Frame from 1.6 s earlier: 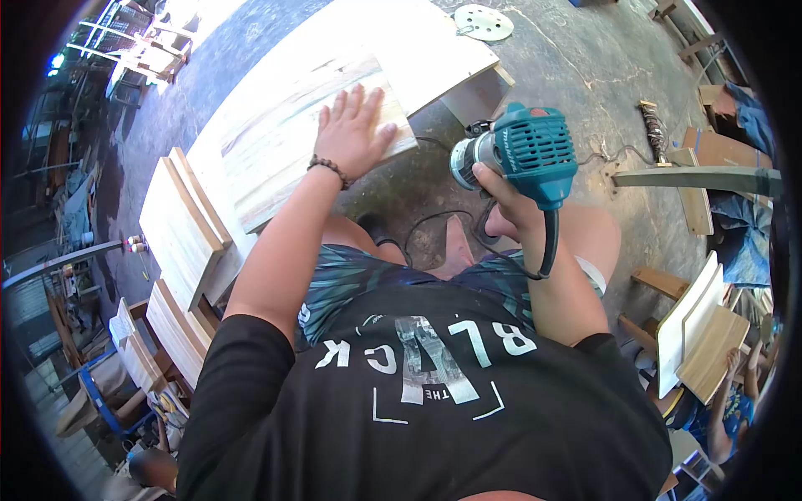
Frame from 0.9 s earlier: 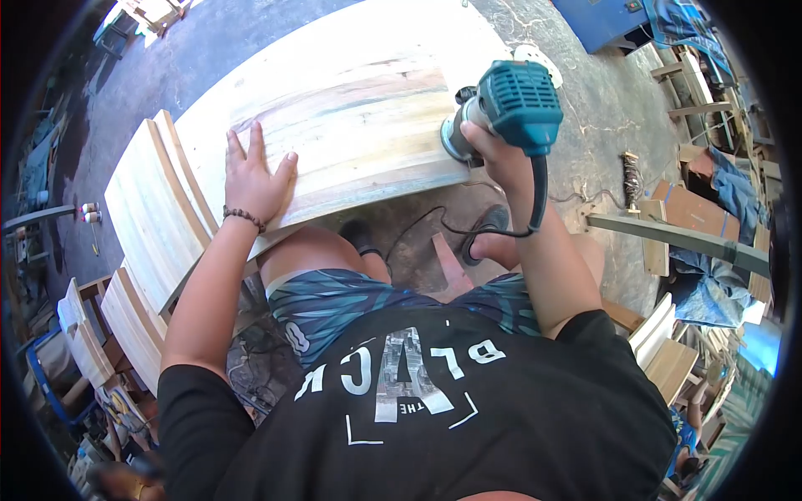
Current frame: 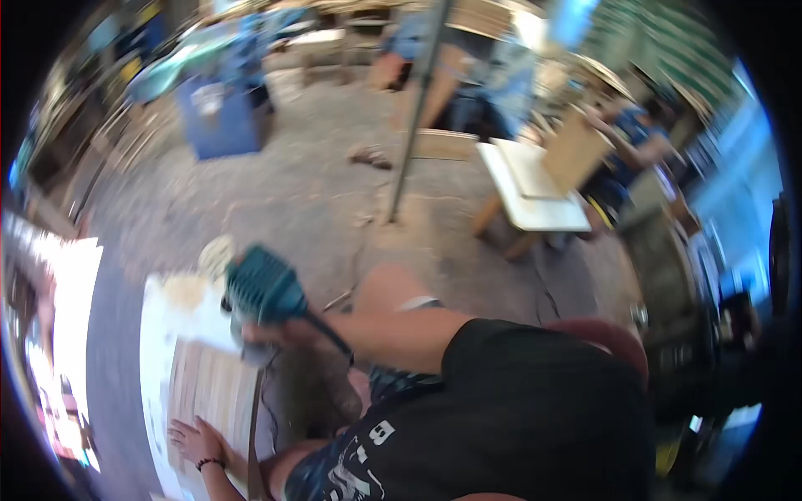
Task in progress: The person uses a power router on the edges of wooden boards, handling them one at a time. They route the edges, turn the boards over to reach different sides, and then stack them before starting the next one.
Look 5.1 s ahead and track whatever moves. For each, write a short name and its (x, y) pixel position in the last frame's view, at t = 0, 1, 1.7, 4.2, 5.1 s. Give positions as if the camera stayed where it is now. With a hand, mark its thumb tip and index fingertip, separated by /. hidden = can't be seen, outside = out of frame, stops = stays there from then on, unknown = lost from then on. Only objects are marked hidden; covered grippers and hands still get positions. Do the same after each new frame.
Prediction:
teal and silver power router: (261, 298) (345, 327) (341, 336) (325, 343) (324, 346)
pale wooden board with grey streaks: (215, 407) (245, 392) (245, 392) (212, 410) (210, 402)
left hand: (197, 420)/(171, 422) (326, 321)/(322, 304) (314, 331)/(311, 313) (198, 356)/(171, 342) (254, 393)/(226, 379)
right hand: (241, 342)/(235, 324) (336, 355)/(325, 306) (335, 345)/(329, 325) (324, 369)/(315, 349) (330, 373)/(318, 334)

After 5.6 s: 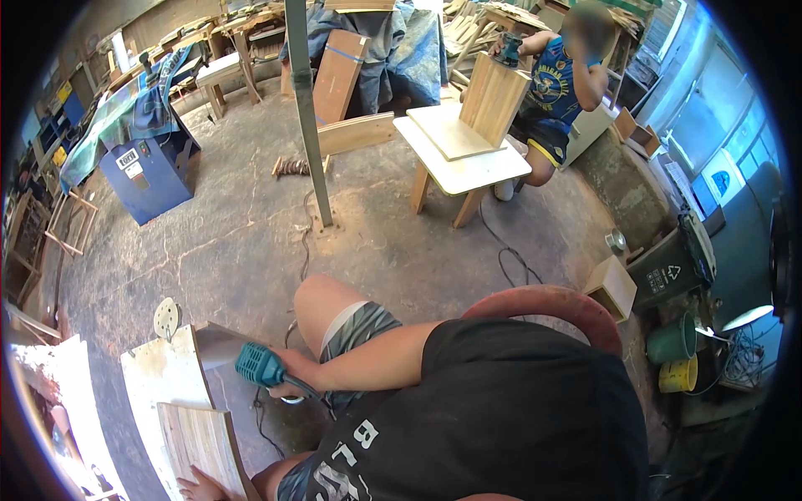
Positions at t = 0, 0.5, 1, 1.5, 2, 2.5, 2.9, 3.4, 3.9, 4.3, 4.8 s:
teal and silver power router: (266, 368) (268, 358) (260, 388) (253, 383) (255, 370) stops
left hand: (193, 466)/(180, 483) (187, 421)/(168, 429) (174, 411)/(151, 417) (177, 391)/(154, 400) (224, 419)/(200, 412) (228, 425)/(221, 410) (228, 429)/(219, 412) (199, 407)/(172, 405) (174, 400)/(151, 398) (167, 420)/(154, 426) (191, 493)/outside
right hand: (272, 392)/(259, 363) (270, 386)/(263, 363) (271, 407)/(255, 384) (263, 406)/(251, 377) (265, 396)/(249, 359) (264, 399)/(249, 366) (266, 400)/(250, 367) (269, 399)/(255, 368) (267, 395)/(257, 368) stops

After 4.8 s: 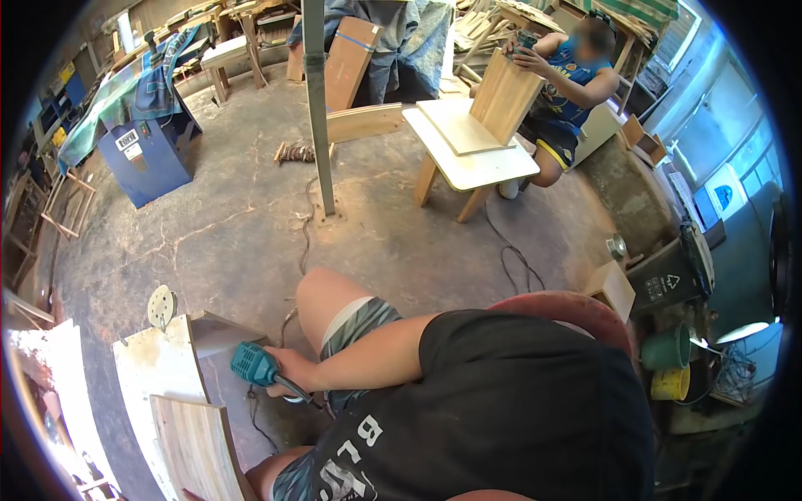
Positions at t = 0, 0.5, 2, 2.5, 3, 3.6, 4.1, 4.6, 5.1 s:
teal and silver power router: (258, 367) (263, 374) (277, 412) (274, 413) (280, 408) (283, 411) (284, 412) (280, 411) (262, 403)
left hand: (184, 488)/outside (214, 467)/(195, 479) (270, 422)/(263, 422) (265, 421)/(264, 424) (268, 413)/(273, 420) (271, 414)/(274, 420) (271, 415)/(273, 422) (277, 415)/(260, 421) (281, 422)/(238, 419)
right hand: (271, 393)/(261, 364) (276, 397)/(263, 369) (293, 411)/(271, 405) (290, 330)/(280, 304) (599, 231)/(607, 223) (524, 228)/(522, 182) (510, 286)/(498, 261) (501, 299)/(489, 278) (341, 267)/(293, 233)

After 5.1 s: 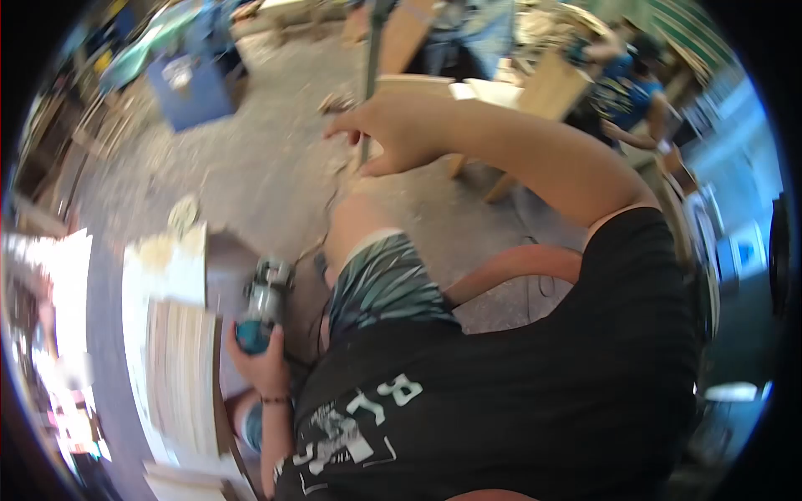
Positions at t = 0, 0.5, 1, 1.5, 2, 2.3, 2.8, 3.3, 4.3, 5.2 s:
teal and silver power router: (262, 308) (201, 347) (245, 293) (220, 278) (197, 264) (192, 270) (183, 284) (191, 308) (174, 291) (163, 312)
pale wooden board with grey streaks: (184, 376) (184, 376) (192, 376) (195, 378) (173, 390) (165, 391) (173, 396) (157, 398) (157, 387) (163, 438)
left hand: (276, 330)/(234, 321) (224, 358)/(174, 358) (226, 391)/(191, 378) (209, 378)/(185, 354) (145, 406)/(130, 393) (143, 416)/(131, 424) (142, 413)/(128, 424) (137, 403)/(135, 434) (133, 402)/(136, 436) outside/(180, 495)
right hand: (376, 170)/(340, 136) (210, 340)/(179, 330) (242, 320)/(232, 296) (216, 307)/(209, 283) (191, 292)/(191, 277) (188, 298)/(184, 277) (182, 314)/(165, 290) (193, 332)/(176, 313) (171, 290)/(168, 301) (189, 395)/(171, 376)

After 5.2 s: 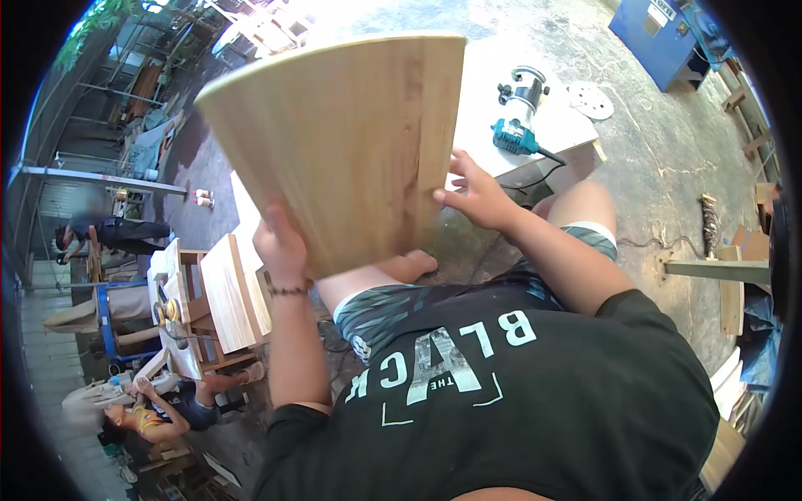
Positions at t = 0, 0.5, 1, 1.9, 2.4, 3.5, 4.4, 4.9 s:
pale wooden board with grey streaks: (345, 150) (286, 296) (287, 309) (288, 290) (433, 195) (377, 96) (381, 83) (381, 98)
left hand: (270, 205)/(286, 201) (182, 356)/(192, 319) (182, 357)/(190, 344) (239, 343)/(249, 314) (361, 218)/(360, 202) (261, 72)/(271, 72) (297, 115)/(319, 122) (335, 193)/(339, 188)
right hand: (436, 196)/(441, 157) (328, 314)/(321, 274) (226, 330)/(174, 263) (378, 307)/(363, 276) (476, 206)/(479, 193) (299, 84)/(294, 48) (386, 5)/(380, 11) (403, 131)/(415, 114)

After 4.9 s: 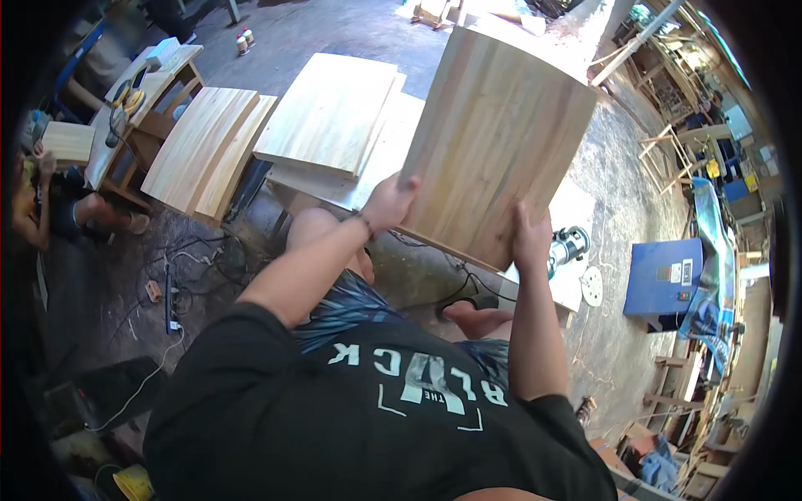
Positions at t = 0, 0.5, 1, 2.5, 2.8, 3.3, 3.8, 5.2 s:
teal and silver power router: (559, 250) (559, 250) (559, 250) (559, 250) (559, 250) (559, 250) (559, 250) (606, 337)
pale wooden board with grey streaks: (491, 148) (333, 155) (335, 109) stops
pale wooden board with tan grain: (200, 148) (200, 148) (196, 142) (143, 101) (273, 103) (488, 211) (483, 216) (500, 223)
left hand: (422, 181)/(416, 175) (268, 180)/(277, 183) (195, 111)/(179, 114) (100, 132)/(88, 128) (131, 228)/(101, 161) (389, 174)/(387, 155) (447, 115)/(443, 94) (535, 176)/(521, 157)
right hand: (516, 204)/(526, 199) (362, 163)/(365, 168) (381, 133)/(391, 121) (487, 299)/(490, 286) (561, 209)/(561, 185) (565, 239)/(565, 236) (568, 263)/(575, 247) (607, 348)/(616, 311)

